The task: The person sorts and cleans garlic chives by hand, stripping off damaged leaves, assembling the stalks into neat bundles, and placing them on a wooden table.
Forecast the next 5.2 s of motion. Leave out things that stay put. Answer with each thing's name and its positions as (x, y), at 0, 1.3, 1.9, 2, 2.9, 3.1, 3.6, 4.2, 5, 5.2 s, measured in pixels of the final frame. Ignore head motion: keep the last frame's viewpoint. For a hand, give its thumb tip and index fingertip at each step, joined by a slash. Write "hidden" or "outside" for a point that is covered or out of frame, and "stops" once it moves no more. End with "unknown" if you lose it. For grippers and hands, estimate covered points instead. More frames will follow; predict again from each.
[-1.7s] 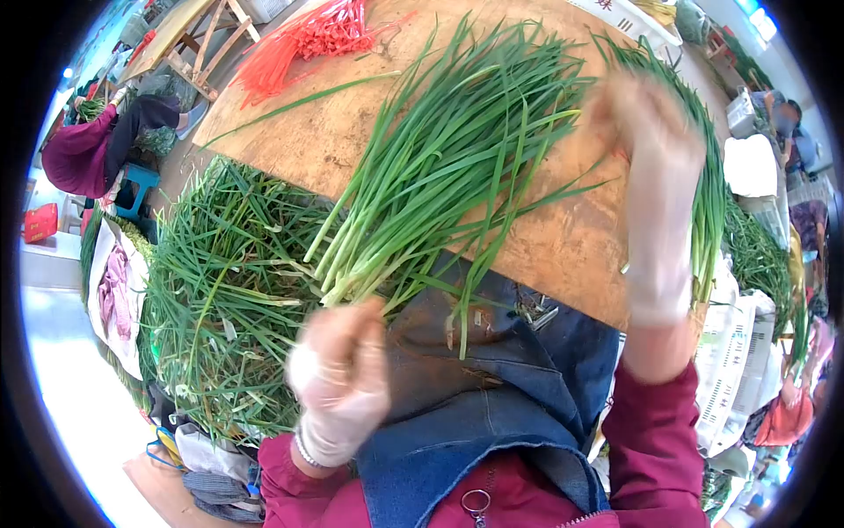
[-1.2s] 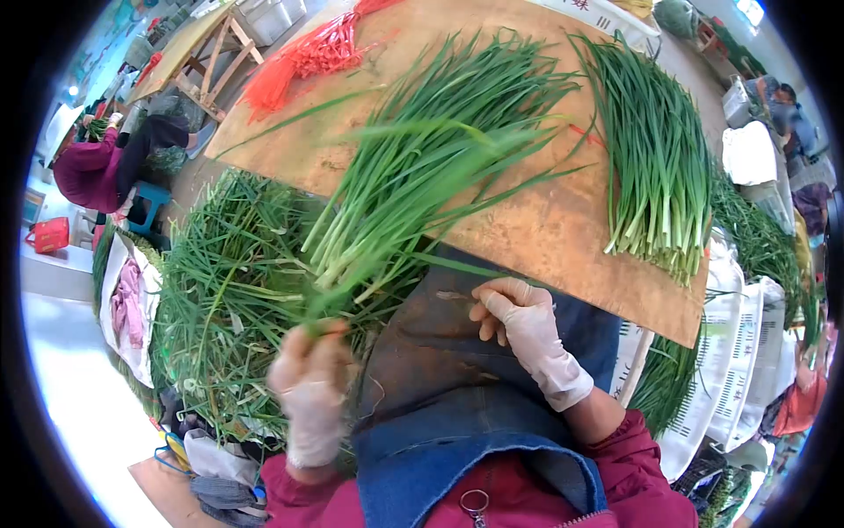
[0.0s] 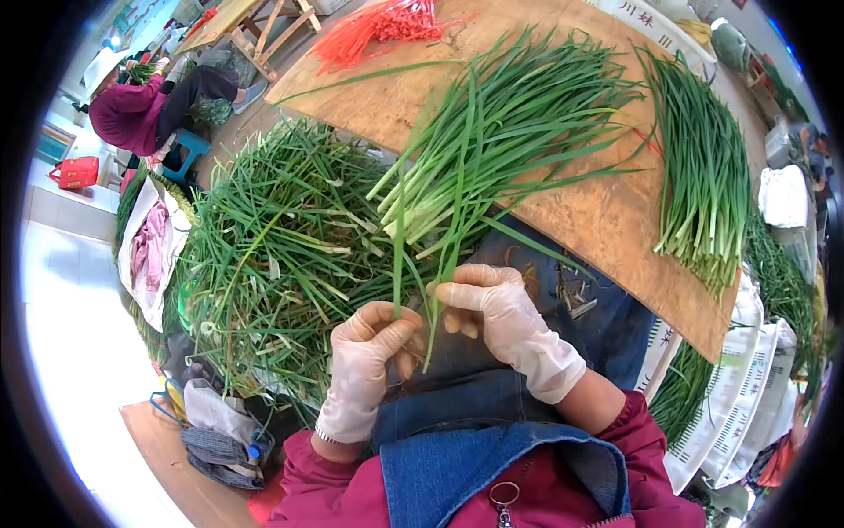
gathered bunch of garlic chives: (455, 218) (555, 202) (557, 216) (561, 216) (548, 199) (550, 207) (539, 215) (552, 217) (571, 240) (575, 240)
left hand: (408, 318)/(412, 318) (450, 251)/(435, 239) (467, 275)/(469, 275) (425, 285)/(431, 286) (482, 274)/(478, 270) (476, 272)/(474, 272) (437, 296)/(437, 288) (470, 298)/(489, 314) (507, 303)/(510, 308) (511, 294)/(509, 294)
right hand: (440, 285)/(435, 292) (515, 243)/(506, 248) (502, 245)/(503, 250) (512, 242)/(511, 247) (502, 245)/(501, 246) (504, 252)/(508, 249) (486, 264)/(483, 264) (510, 266)/(498, 259) (533, 301)/(531, 281) (538, 300)/(537, 287)

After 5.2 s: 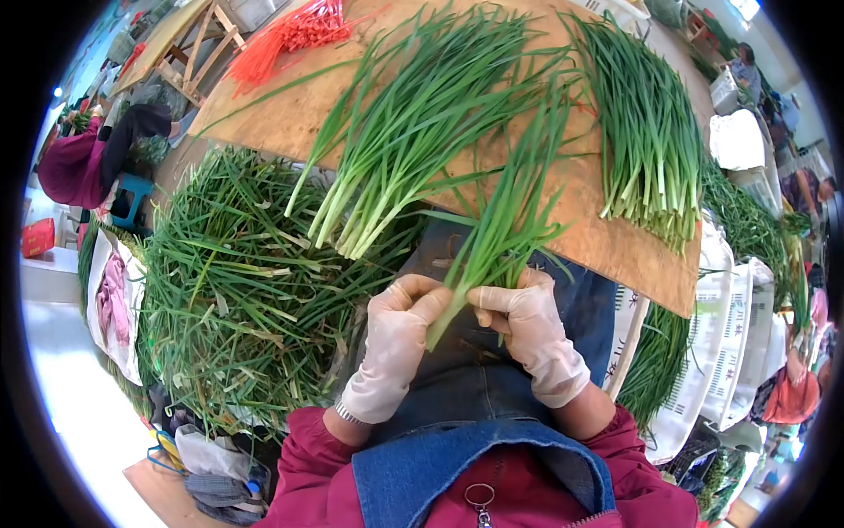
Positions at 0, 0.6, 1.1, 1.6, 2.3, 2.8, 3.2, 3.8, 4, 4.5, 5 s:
gathered bunch of garlic chives: (505, 222) (501, 219) (504, 215) (507, 215) (508, 212) (519, 218) (535, 223) (526, 225) (531, 226) (539, 218) (563, 212)
left hand: (445, 291)/(445, 291) (468, 304)/(465, 299) (467, 290)/(465, 286) (477, 294)/(472, 288) (473, 295)/(471, 296) (484, 295)/(479, 289) (461, 294)/(456, 285) (477, 307)/(482, 311) (473, 317)/(466, 315) (440, 309)/(448, 307) (295, 333)/(277, 314)
right hand: (475, 292)/(474, 278) (490, 278)/(483, 268) (481, 274)/(482, 272) (488, 276)/(485, 270) (496, 277)/(496, 270) (498, 269)/(504, 248) (514, 277)/(515, 260) (486, 279)/(485, 281) (487, 275)/(488, 272) (502, 264)/(495, 267) (573, 233)/(531, 245)

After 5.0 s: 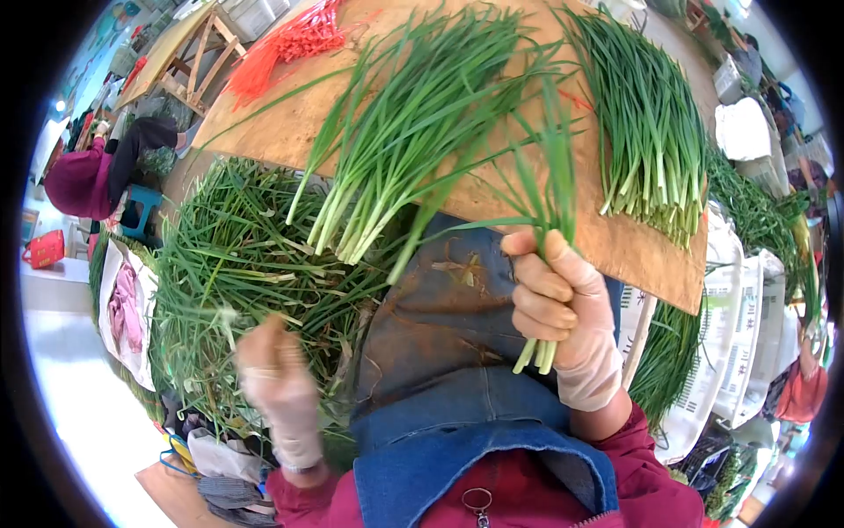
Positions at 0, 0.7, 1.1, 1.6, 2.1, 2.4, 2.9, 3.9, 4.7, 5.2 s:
gathered bunch of garlic chives: (551, 211) (506, 199) (511, 203) (503, 206) (511, 190) (502, 170) (496, 183) (486, 184) (478, 166) (477, 176)
left hand: (296, 337)/(278, 319) (452, 303)/(459, 286) (272, 351)/(272, 351) (440, 309)/(437, 305) (325, 289)/(305, 276) (398, 280)/(390, 260) (407, 293)/(422, 281) (400, 291)/(401, 278) (387, 248)/(374, 238) (236, 311)/(231, 304)
right hand: (562, 232)/(518, 247) (466, 252)/(463, 259) (471, 258)/(465, 253) (459, 272)/(455, 263) (488, 232)/(470, 234) (453, 221)/(449, 235) (457, 241)/(448, 243) (449, 233)/(441, 237) (444, 224)/(441, 226) (439, 230)/(433, 231)

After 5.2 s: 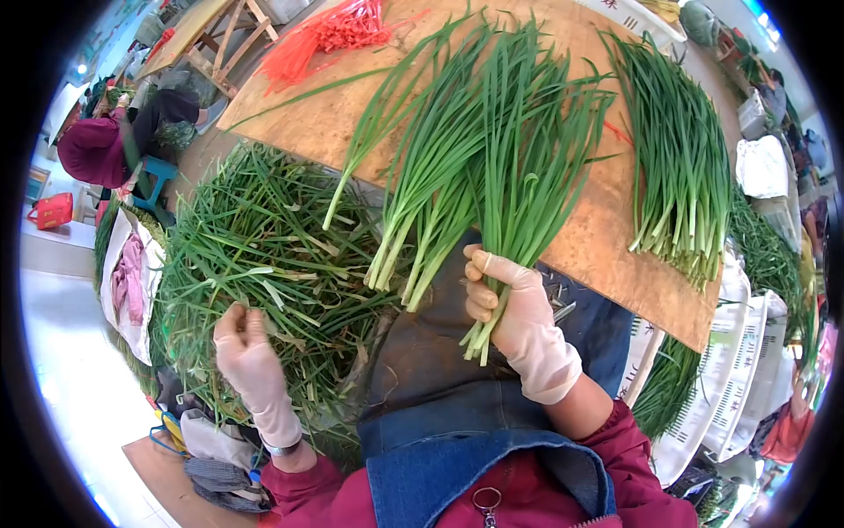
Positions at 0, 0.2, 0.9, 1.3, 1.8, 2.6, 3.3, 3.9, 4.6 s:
gathered bunch of garlic chives: (525, 205) (529, 203) (539, 194) (531, 188) (543, 206) (533, 213) (533, 213) (565, 192) (545, 208)
loose pile of garlic chives: (438, 165) (438, 165) (438, 165) (438, 165) (438, 165) (438, 165) (438, 165) (438, 165) (467, 165)
left hand: (257, 311)/(251, 303) (354, 311)/(342, 296) (432, 279)/(440, 259) (435, 354)/(436, 348) (408, 365)/(407, 344) (481, 300)/(485, 300) (391, 341)/(382, 322) (243, 344)/(235, 338) (451, 308)/(450, 295)
right hand: (482, 255)/(474, 254) (486, 255)/(476, 253) (487, 253)/(478, 254) (472, 258)/(456, 263) (523, 263)/(499, 270) (492, 275)/(494, 276) (506, 284)/(488, 263) (524, 276)/(509, 243) (510, 270)/(497, 254)

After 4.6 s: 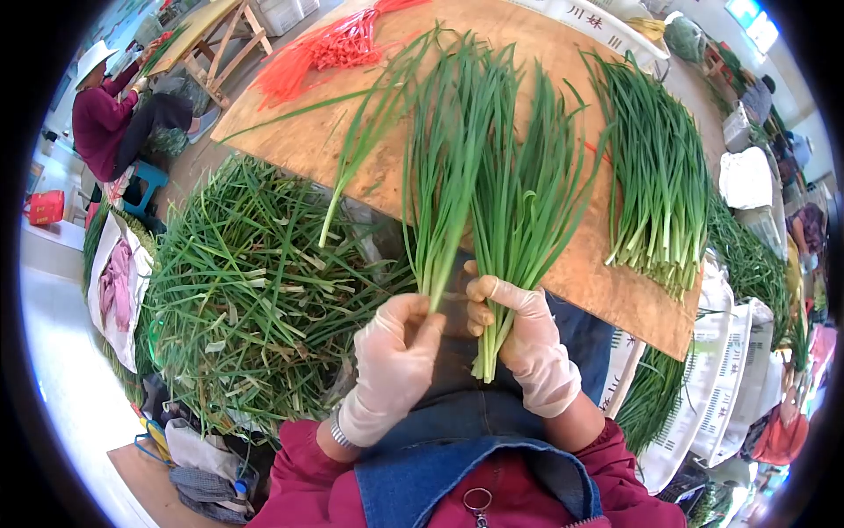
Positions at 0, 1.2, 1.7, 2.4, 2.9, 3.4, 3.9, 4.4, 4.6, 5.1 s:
gathered bunch of garlic chives: (521, 224) (505, 223) (499, 228) (537, 226) (537, 227) (538, 237) (528, 231) (578, 212) (525, 216) (535, 215)
loose pile of garlic chives: (446, 185) (442, 204) (428, 205) (337, 179) (394, 169) stops
left hand: (431, 319)/(430, 307) (449, 317)/(451, 297) (446, 285)/(450, 281) (335, 276)/(341, 278) (431, 278)/(416, 254) (462, 321)/(468, 319) (470, 333)/(475, 321) (344, 266)/(344, 255) (380, 285)/(355, 267) (134, 360)/(132, 355)
right hand: (487, 282)/(475, 268) (460, 280)/(460, 278) (457, 285)/(454, 285) (487, 278)/(480, 278) (494, 282)/(485, 283) (488, 287)/(490, 279) (482, 296)/(480, 279) (567, 283)/(536, 264) (507, 274)/(488, 270) (521, 270)/(500, 264)

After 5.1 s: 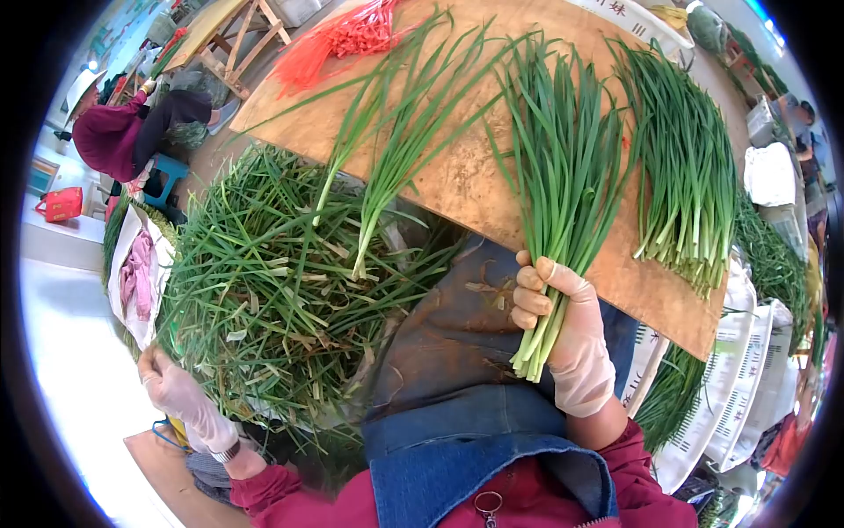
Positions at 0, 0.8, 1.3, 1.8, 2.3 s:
loose pile of garlic chives: (400, 152) (493, 177) (541, 211) hidden hidden
single garlic chive stalk: (351, 133) (351, 133) (351, 133) (355, 113) (519, 184)
left hand: (151, 351)/(150, 345) (457, 283)/(454, 263) (416, 321)/(423, 311) (323, 197)/(320, 201) (502, 319)/(509, 285)
right hand: (550, 263)/(528, 255) (537, 267)/(522, 257) (531, 281)/(521, 267) (531, 283)/(520, 272) (543, 271)/(535, 262)

